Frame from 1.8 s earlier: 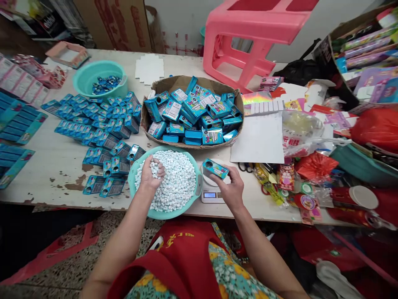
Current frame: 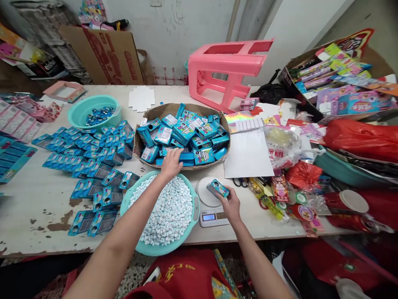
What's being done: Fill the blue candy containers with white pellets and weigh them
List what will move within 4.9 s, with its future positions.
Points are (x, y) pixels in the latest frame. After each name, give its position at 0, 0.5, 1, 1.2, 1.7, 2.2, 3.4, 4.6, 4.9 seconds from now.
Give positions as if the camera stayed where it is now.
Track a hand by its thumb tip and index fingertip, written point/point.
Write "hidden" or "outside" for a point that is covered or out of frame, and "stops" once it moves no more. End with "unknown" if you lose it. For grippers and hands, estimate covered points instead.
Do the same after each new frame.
blue candy container: hidden (199, 200) (211, 213) (211, 217) (193, 213) (166, 212) (167, 199) (167, 200) (180, 203)
left hand: (179, 162)/(182, 151) (186, 215)/(196, 209) (148, 199)/(145, 191) (153, 194)/(150, 189) (158, 190)/(155, 194) (143, 191)/(146, 195) (146, 175)/(150, 185) (152, 181)/(158, 194) (161, 179)/(163, 183)
right hand: (218, 193)/(224, 185) (215, 197)/(205, 192) (214, 207)/(212, 199) (214, 210)/(213, 204) (189, 214)/(193, 205) (162, 217)/(165, 206) (160, 207)/(163, 194) (160, 207)/(164, 193) (177, 213)/(180, 197)

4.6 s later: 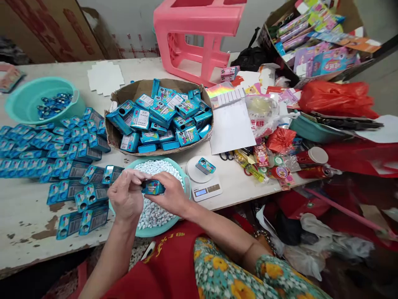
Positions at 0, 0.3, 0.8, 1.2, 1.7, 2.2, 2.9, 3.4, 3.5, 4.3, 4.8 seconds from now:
blue candy container: (152, 187) (176, 186) (182, 181) (169, 187) (163, 191) (162, 188) (158, 189) (161, 189) (161, 190) (240, 178) (240, 178)
left hand: (127, 171)/(138, 183) (143, 167)/(147, 171) (157, 176)/(156, 177) (128, 176)/(131, 180) (126, 173)/(131, 182) (126, 170)/(131, 179) (123, 166)/(127, 175) (135, 168)/(134, 176) (130, 168)/(129, 176) (161, 182)/(158, 183) (160, 182)/(158, 180)
right hand: (145, 196)/(148, 181) (163, 198)/(164, 182) (169, 190)/(171, 179) (155, 197)/(154, 185) (147, 201)/(145, 188) (146, 198)/(147, 185) (144, 198)/(145, 185) (149, 200)/(149, 189) (155, 203)/(156, 190) (241, 181)/(252, 175) (211, 172)/(214, 165)

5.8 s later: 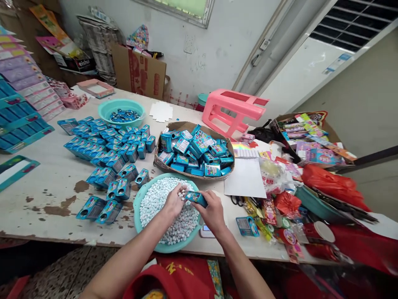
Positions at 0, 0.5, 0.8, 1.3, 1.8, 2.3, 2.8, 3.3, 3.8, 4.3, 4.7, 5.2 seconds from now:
blue candy container: (196, 199) (203, 202) (215, 203) (230, 202) (238, 197) (235, 199) (232, 200) (237, 201) (213, 200) (205, 198) (198, 193) (150, 158)
blue candy container: hidden hidden hidden hidden hidden (246, 196) (259, 228) (256, 230) (245, 232) stops
left hand: (182, 183)/(185, 186) (199, 197)/(198, 192) (182, 194)/(182, 193) (214, 165)/(214, 158) (219, 153)/(217, 152) (217, 184)/(215, 182) (225, 201)/(232, 196) (230, 206)/(233, 198) (196, 181)/(202, 186) (194, 192)/(196, 189) (195, 197)/(199, 186) (152, 161)/(144, 156)
right hand: (193, 202)/(196, 193) (201, 204)/(203, 195) (217, 208)/(218, 199) (229, 204)/(232, 199) (251, 218)/(254, 212) (241, 202)/(247, 195) (257, 231)/(264, 232) (243, 227)/(261, 225) (212, 206)/(214, 198) (207, 206)/(209, 199) (206, 204)/(210, 192) (243, 233)/(260, 232)

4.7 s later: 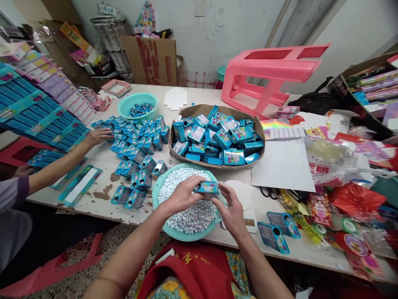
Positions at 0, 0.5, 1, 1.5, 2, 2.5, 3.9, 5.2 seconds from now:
blue candy container: (207, 188) (162, 150) (161, 153) stops
blue candy container: (274, 238) (277, 233) (260, 215) (222, 200) (201, 199) (202, 195) (211, 195) (202, 190)
left hand: (203, 193)/(208, 180) (165, 152)/(158, 148) (207, 189)/(204, 181) (194, 179)/(193, 183) (190, 174)/(191, 179) (192, 168)/(193, 179) (184, 169)/(187, 169) (186, 167)/(187, 175)
right hand: (218, 200)/(224, 186) (273, 234)/(299, 235) (261, 217)/(270, 211) (219, 203)/(224, 194) (195, 203)/(199, 193) (197, 198)/(201, 188) (206, 200)/(211, 188) (196, 194)/(199, 185)

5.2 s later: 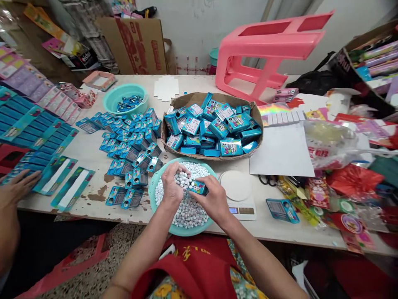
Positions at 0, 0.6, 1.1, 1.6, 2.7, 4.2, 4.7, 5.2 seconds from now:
blue candy container: (197, 187) (197, 181) (195, 181) (197, 184) (245, 179) (242, 182) stops
blue candy container: hidden hidden hidden hidden (232, 150) (277, 230) (265, 221) (202, 189)
left hand: (177, 164)/(179, 172) (179, 153)/(182, 164) (181, 151)/(184, 161) (191, 158)/(194, 164) (222, 149)/(216, 145) (188, 167)/(188, 171) (188, 166)/(187, 171) (186, 165)/(187, 172)
right hand: (191, 192)/(193, 182) (191, 185)/(194, 174) (190, 183)/(193, 171) (194, 187)/(197, 175) (247, 179)/(260, 167) (292, 230)/(283, 231) (262, 225)/(269, 216) (195, 195)/(200, 185)

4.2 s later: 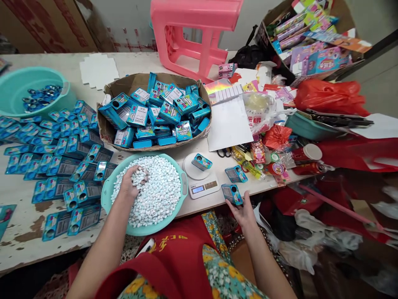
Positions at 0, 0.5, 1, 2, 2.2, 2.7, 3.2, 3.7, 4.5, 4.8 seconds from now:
blue candy container: (232, 194) (216, 194) (150, 186) (146, 187) (144, 187) (169, 187) (162, 188) (140, 194) (141, 188) (138, 189)
left hand: (139, 166)/(140, 170) (136, 165)/(137, 170) (118, 168)/(124, 175) (114, 169)/(122, 179) (107, 171)/(117, 183) (151, 168)/(149, 165) (140, 172)/(138, 178) (109, 175)/(112, 178) (107, 163)/(113, 168) (104, 162)/(111, 174)
right hand: (241, 191)/(236, 193) (213, 199)/(220, 188) (143, 196)/(147, 183) (141, 195)/(142, 182) (139, 195)/(141, 182) (168, 196)/(172, 181) (159, 193)/(163, 181) (138, 201)/(137, 190) (136, 195)/(137, 183) (135, 194)/(135, 182)

